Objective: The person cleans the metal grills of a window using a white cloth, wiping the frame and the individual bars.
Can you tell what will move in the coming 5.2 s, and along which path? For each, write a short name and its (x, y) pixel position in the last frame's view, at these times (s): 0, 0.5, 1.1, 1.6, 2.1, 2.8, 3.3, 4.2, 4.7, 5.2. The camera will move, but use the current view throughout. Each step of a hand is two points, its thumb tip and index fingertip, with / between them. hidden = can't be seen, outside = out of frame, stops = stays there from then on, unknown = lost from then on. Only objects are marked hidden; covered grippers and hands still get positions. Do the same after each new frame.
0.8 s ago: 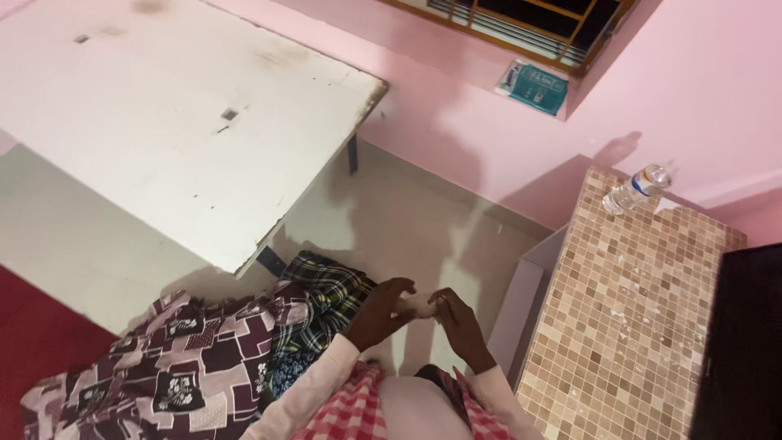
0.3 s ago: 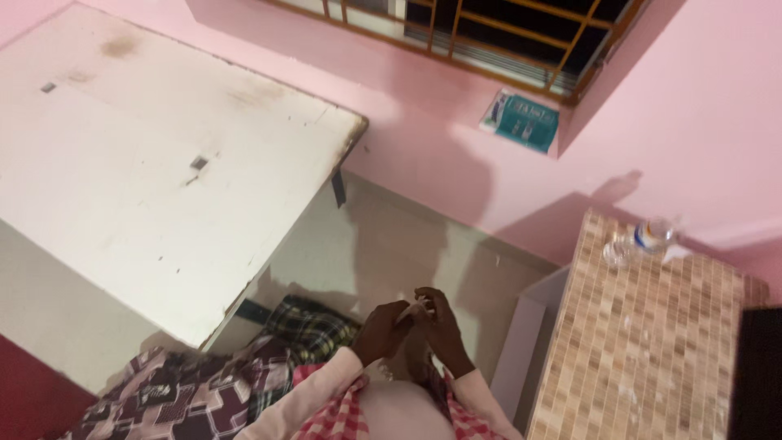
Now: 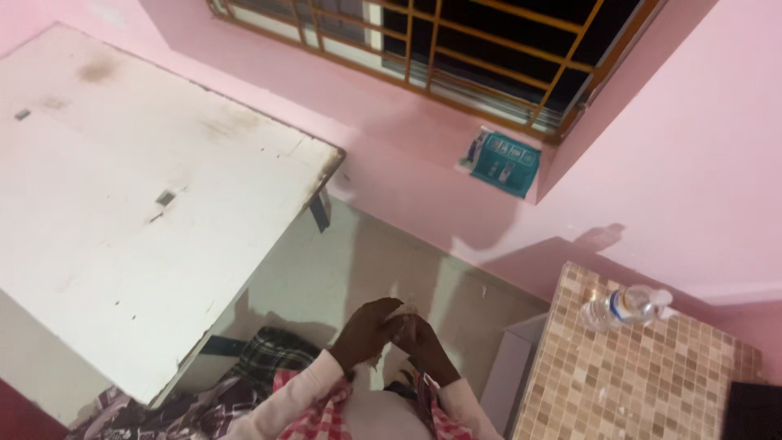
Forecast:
frayed white cloth: (404, 321) (436, 255) (467, 167) (503, 66) (530, 15) outside (527, 12) (501, 9) (475, 130) (432, 237)
left hand: (400, 319)/(405, 305) (428, 209)/(434, 206) (435, 136)/(431, 129) (471, 48)/(480, 44) (501, 40)/(521, 4) (439, 9)/outside (503, 25)/outside (481, 17)/outside (460, 113)/(486, 111) (425, 216)/(446, 233)
right hand: (393, 330)/(391, 318) (457, 284)/(452, 278) (505, 173)/(499, 167) (513, 105)/(530, 87) (524, 35)/(537, 3) (450, 11)/outside (523, 31)/outside (480, 28)/outside (477, 153)/(492, 150) (427, 250)/(436, 252)

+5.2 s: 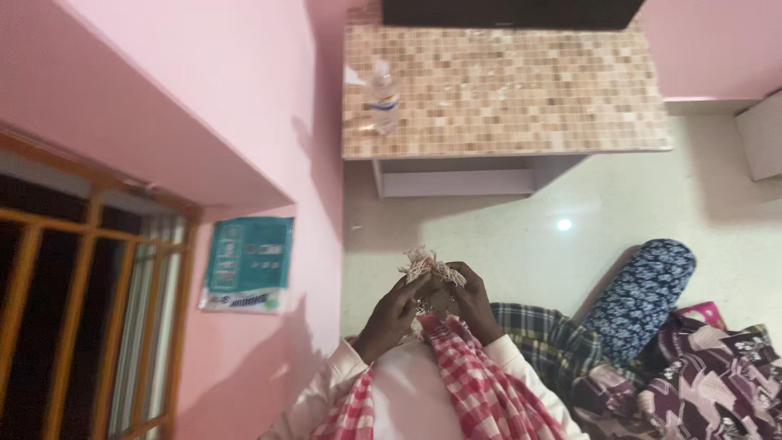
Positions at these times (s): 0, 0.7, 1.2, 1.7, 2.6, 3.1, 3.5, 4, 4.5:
frayed white cloth: (431, 284) (635, 234) (754, 173) outside outside outside outside outside outside
left hand: (413, 303)/(426, 270) (608, 228)/(636, 207) (728, 145)/(761, 135) outside outside outside outside outside outside
right hand: (446, 282)/(441, 273) (661, 253)/(662, 242) (770, 213)/(774, 206) outside outside outside outside outside outside

